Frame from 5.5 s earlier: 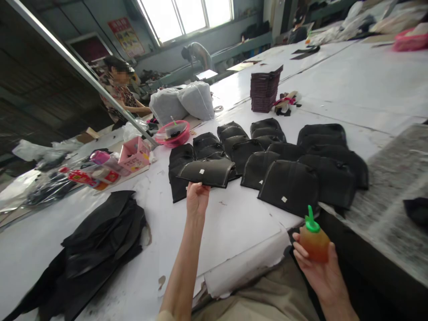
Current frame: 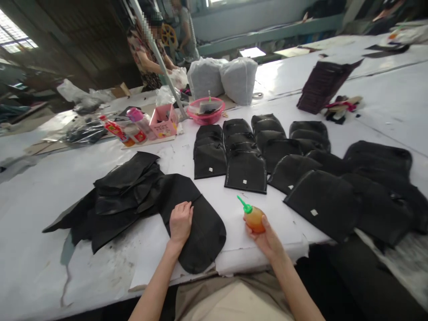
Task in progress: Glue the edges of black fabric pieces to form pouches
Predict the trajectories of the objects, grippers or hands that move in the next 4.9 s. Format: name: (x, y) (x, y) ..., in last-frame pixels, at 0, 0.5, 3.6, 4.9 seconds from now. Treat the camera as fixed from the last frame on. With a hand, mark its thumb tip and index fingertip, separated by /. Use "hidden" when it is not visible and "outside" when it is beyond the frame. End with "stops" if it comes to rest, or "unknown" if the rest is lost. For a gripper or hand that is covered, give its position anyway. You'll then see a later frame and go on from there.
amber glue bottle with green nozzle: (254, 219) (255, 219) (209, 205) (247, 219)
black fabric pouch piece with white sticker: (192, 221) (193, 221) (198, 236) (199, 223)
left hand: (191, 207)/(191, 204) (182, 202)/(182, 203) (185, 248)/(185, 245) (228, 244)/(220, 229)
right hand: (261, 215)/(250, 213) (264, 216)/(252, 212) (212, 198)/(207, 198) (246, 218)/(242, 213)

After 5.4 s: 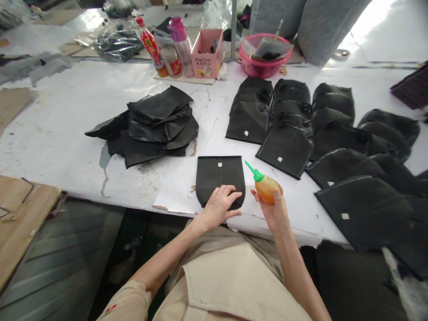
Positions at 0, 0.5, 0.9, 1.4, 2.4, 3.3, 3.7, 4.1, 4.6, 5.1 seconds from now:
amber glue bottle with green nozzle: (268, 189) (270, 177) (269, 170) (266, 165) (265, 166) (270, 185) (273, 193) (274, 203) (275, 211) (276, 218)
left hand: (239, 212)/(241, 195) (226, 187)/(228, 178) (235, 174)/(236, 163) (235, 174)/(236, 163) (235, 174)/(236, 163) (235, 173)/(237, 163) (235, 173)/(236, 163) (234, 174)/(236, 163) (235, 181)/(237, 171) (235, 202)/(237, 195)
right hand: (274, 188)/(263, 182) (266, 178)/(272, 171) (259, 172)/(277, 161) (255, 167)/(270, 154) (255, 168)/(268, 155) (260, 187)/(275, 174) (263, 195)/(278, 182) (264, 206)/(281, 192) (264, 214)/(282, 200) (265, 221)/(282, 207)

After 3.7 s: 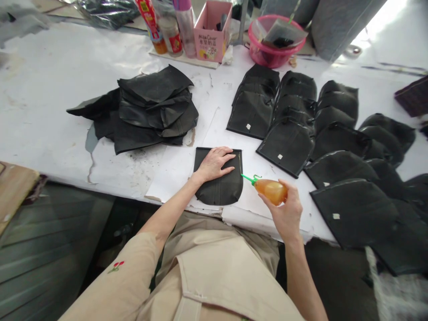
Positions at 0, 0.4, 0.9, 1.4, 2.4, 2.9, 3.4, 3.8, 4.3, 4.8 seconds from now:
amber glue bottle with green nozzle: (272, 191) (272, 201) (272, 209) (272, 215) (275, 221) (288, 221) (276, 219) (277, 221) (271, 222) (264, 223)
left hand: (233, 168)/(236, 157) (233, 168)/(235, 157) (233, 175)/(236, 165) (231, 197)/(234, 190) (232, 196)/(234, 189) (243, 186)/(242, 180) (243, 186)/(242, 179) (243, 186)/(242, 179) (244, 184)/(243, 177) (244, 183)/(243, 175)
right hand: (261, 192)/(278, 180) (261, 202)/(279, 190) (261, 211)/(279, 198) (261, 217)/(279, 205) (267, 225)/(281, 210) (280, 220)/(296, 213) (266, 219)/(287, 212) (265, 220)/(286, 213) (262, 222)/(281, 213) (255, 225)/(274, 214)

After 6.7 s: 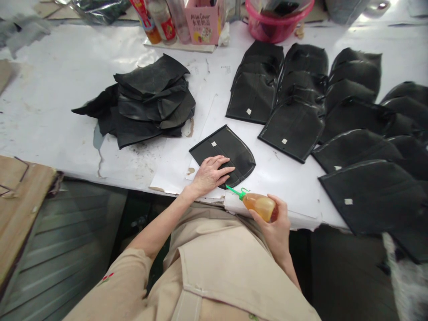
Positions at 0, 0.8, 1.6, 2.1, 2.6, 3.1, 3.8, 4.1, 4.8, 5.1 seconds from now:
amber glue bottle with green nozzle: (260, 207) (293, 216) (282, 215) (279, 216) (275, 216) (260, 216) (239, 208) (231, 206) (298, 209) (380, 244)
black fabric pouch piece with white sticker: (223, 155) (224, 167) (224, 167) (224, 166) (225, 166) (225, 166) (226, 166) (226, 166) (225, 169) (224, 172)
left hand: (228, 175)/(233, 169) (238, 183)/(239, 167) (239, 183)/(239, 167) (239, 183)/(238, 166) (238, 181)/(238, 166) (234, 177)/(236, 169) (199, 176)/(196, 178) (199, 175)/(196, 179) (201, 171)/(194, 174) (205, 174)/(207, 165)
right hand: (252, 209)/(267, 197) (285, 214)/(304, 209) (269, 214)/(294, 207) (268, 215)/(292, 209) (261, 217)/(285, 208) (250, 217)/(271, 206) (231, 212)/(247, 197) (224, 211)/(237, 195) (318, 211)/(290, 194) (427, 266)/(367, 225)

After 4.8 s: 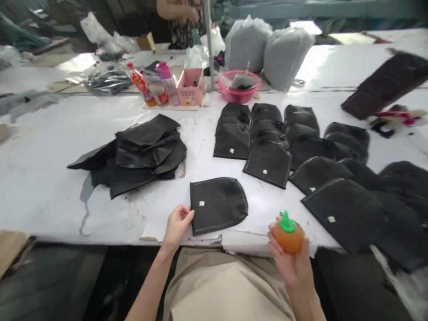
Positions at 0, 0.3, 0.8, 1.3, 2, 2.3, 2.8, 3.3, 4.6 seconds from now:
amber glue bottle with green nozzle: (289, 235) (364, 258) (425, 300) outside (427, 317) outside (421, 312) (408, 301) hidden
black fabric pouch piece with white sticker: (218, 205) (220, 209) (251, 205) (342, 170) (348, 179) (349, 175) (331, 174) (315, 183) (299, 188)
left hand: (195, 211)/(188, 215) (200, 213)/(201, 203) (231, 205)/(232, 186) (313, 177)/(313, 165) (323, 187)/(314, 184) (322, 185)/(316, 181) (311, 184)/(307, 177) (297, 198)/(296, 187) (270, 221)/(271, 216)
right hand: (304, 235)/(279, 222) (400, 271)/(349, 241) outside/(407, 278) outside/(421, 298) outside/(410, 294) outside/(412, 296) outside/(404, 288) outside/(393, 281) unknown

